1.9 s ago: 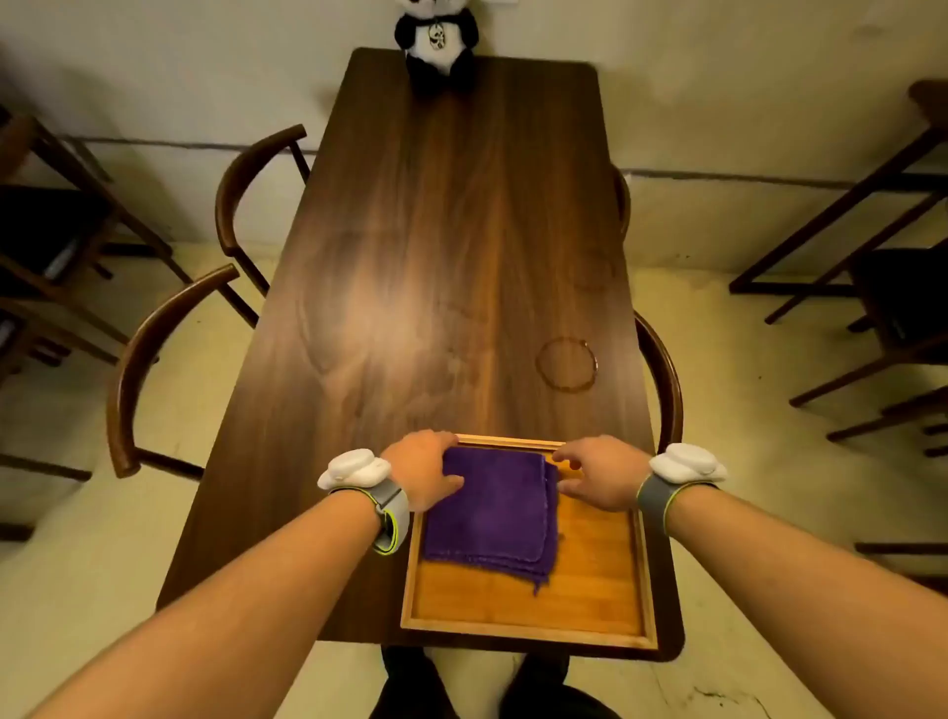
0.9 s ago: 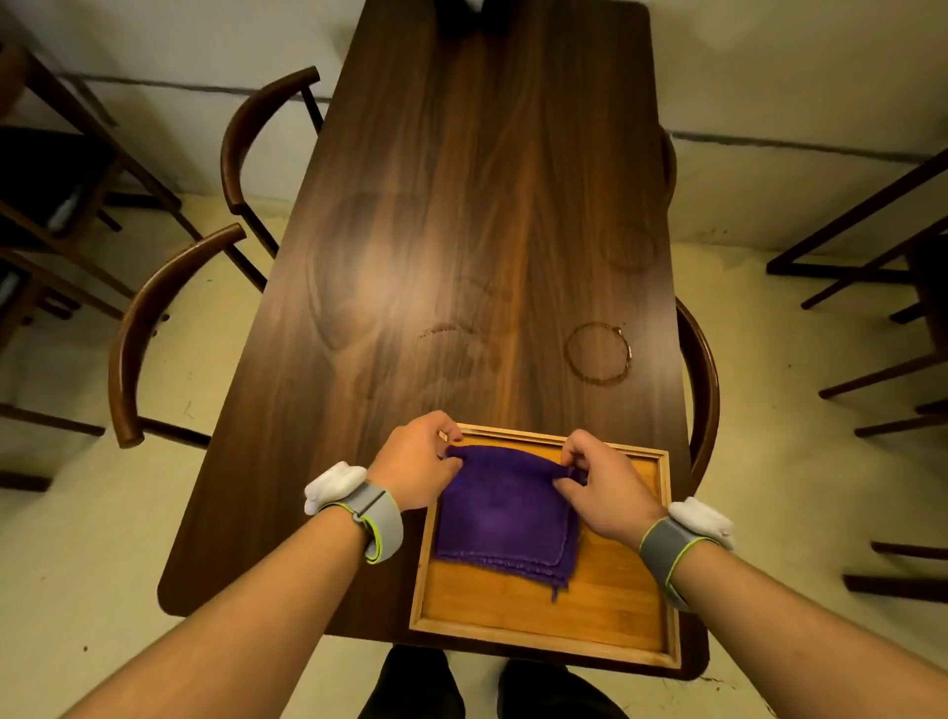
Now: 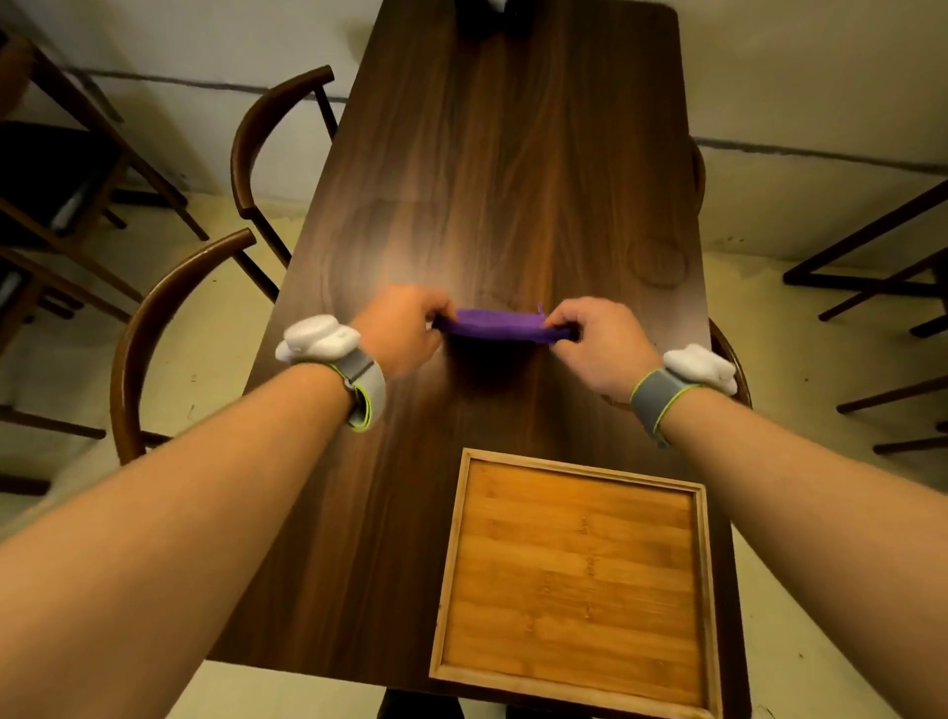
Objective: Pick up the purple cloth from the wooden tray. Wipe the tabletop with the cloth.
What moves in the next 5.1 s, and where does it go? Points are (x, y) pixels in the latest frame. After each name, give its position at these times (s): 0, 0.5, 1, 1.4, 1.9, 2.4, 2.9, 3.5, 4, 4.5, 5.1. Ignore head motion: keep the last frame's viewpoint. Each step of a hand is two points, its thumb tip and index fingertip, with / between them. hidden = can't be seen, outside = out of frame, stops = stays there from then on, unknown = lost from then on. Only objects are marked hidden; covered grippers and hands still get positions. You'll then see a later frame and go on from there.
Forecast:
purple cloth: (504, 325) (489, 374) (496, 353) (500, 312) (511, 259) (514, 219) (515, 220) (538, 312) (569, 372) (623, 400) (638, 364)
left hand: (437, 330)/(453, 319) (465, 381)/(466, 360) (490, 362)/(487, 320) (496, 316)/(494, 278) (505, 262)/(503, 228) (507, 216)/(506, 190) (509, 221)/(509, 194) (535, 316)/(533, 281) (566, 377)/(570, 337) (619, 407)/(624, 365) (634, 370)/(637, 331)
right hand: (555, 346)/(543, 332) (522, 384)/(514, 359) (499, 353)/(510, 318) (508, 308)/(520, 275) (514, 254)/(524, 226) (517, 216)/(527, 189) (516, 218)/(526, 189) (543, 309)/(551, 276) (575, 371)/(584, 333) (627, 399)/(641, 359) (643, 364)/(655, 327)

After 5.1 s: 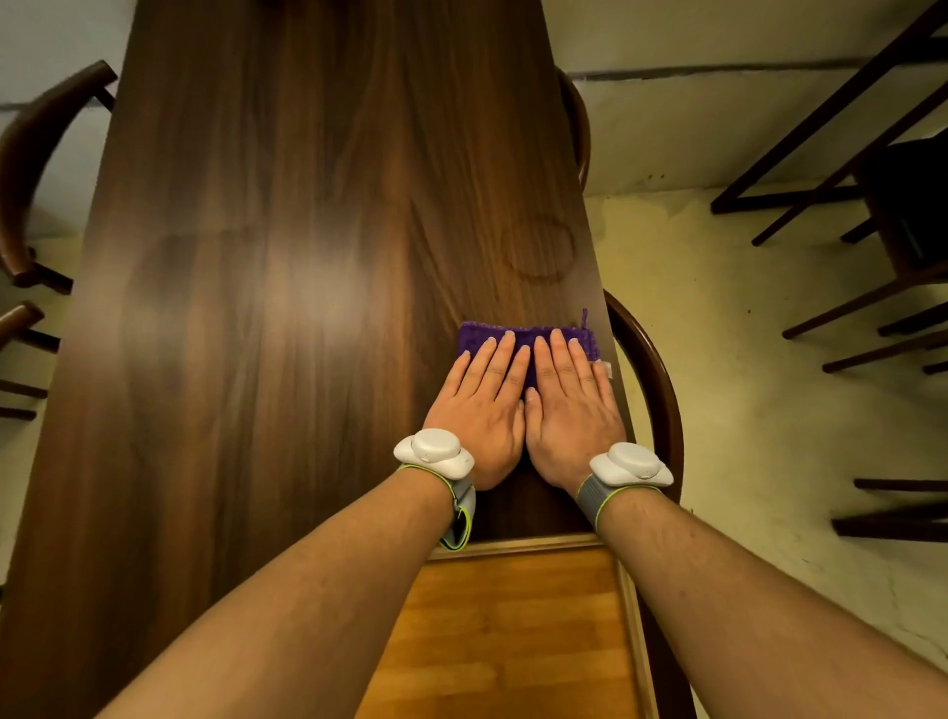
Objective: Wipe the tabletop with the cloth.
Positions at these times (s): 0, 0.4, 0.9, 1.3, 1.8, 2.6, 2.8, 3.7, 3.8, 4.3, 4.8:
purple cloth: (527, 390) (526, 325) (515, 246) (503, 197) (491, 166) (480, 219) (475, 254) (446, 384) (445, 382) (438, 364) (421, 289)
left hand: (522, 399)/(522, 347) (522, 332)/(520, 284) (512, 248)/(507, 209) (500, 198)/(494, 163) (489, 165)/(482, 133) (476, 220)/(467, 185) (470, 253)/(461, 215) (441, 390)/(437, 338) (438, 387)/(434, 335) (434, 370)/(431, 319) (413, 294)/(413, 248)
right hand: (533, 388)/(543, 336) (532, 321)/(540, 274) (522, 240)/(525, 200) (508, 190)/(513, 153) (498, 156)/(500, 122) (487, 210)/(491, 173) (480, 241)/(484, 202) (450, 377)/(458, 327) (449, 376)/(456, 326) (441, 357)/(446, 309) (422, 282)/(427, 239)

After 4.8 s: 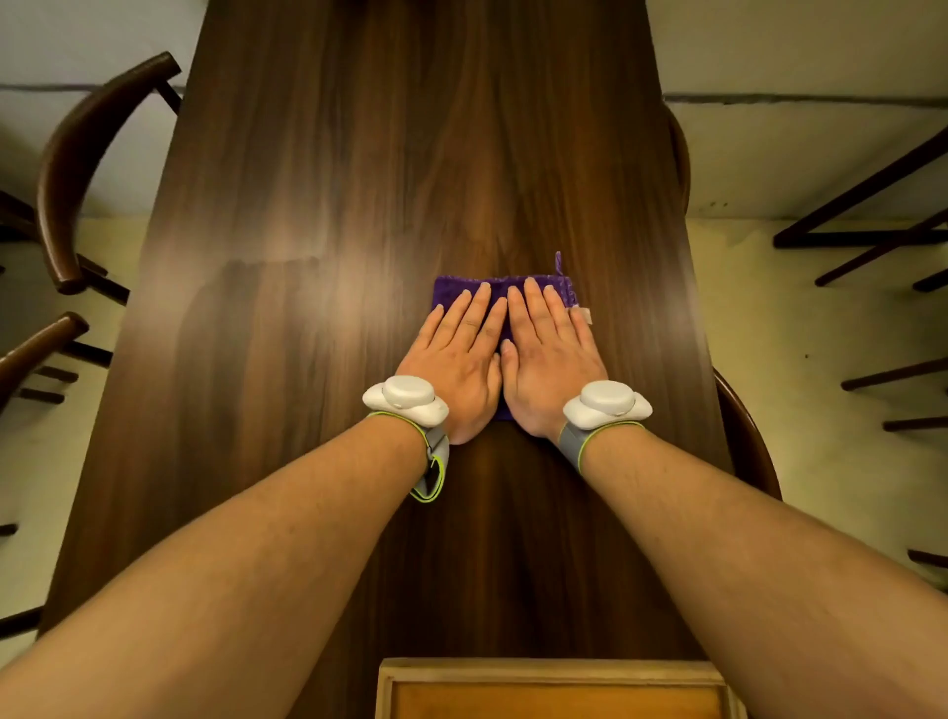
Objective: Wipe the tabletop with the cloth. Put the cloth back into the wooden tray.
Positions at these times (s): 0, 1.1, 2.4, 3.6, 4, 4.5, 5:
purple cloth: (505, 345) (475, 195) (486, 457) (484, 500) (499, 536) outside outside
left hand: (498, 353)/(500, 298) (469, 196)/(465, 155) (482, 466)/(475, 403) (427, 516)/(409, 527) (422, 530)/(417, 537) outside outside
right hand: (508, 339)/(515, 288) (477, 185)/(483, 148) (493, 450)/(499, 391) (534, 506)/(558, 518) (551, 511)/(556, 501) outside outside

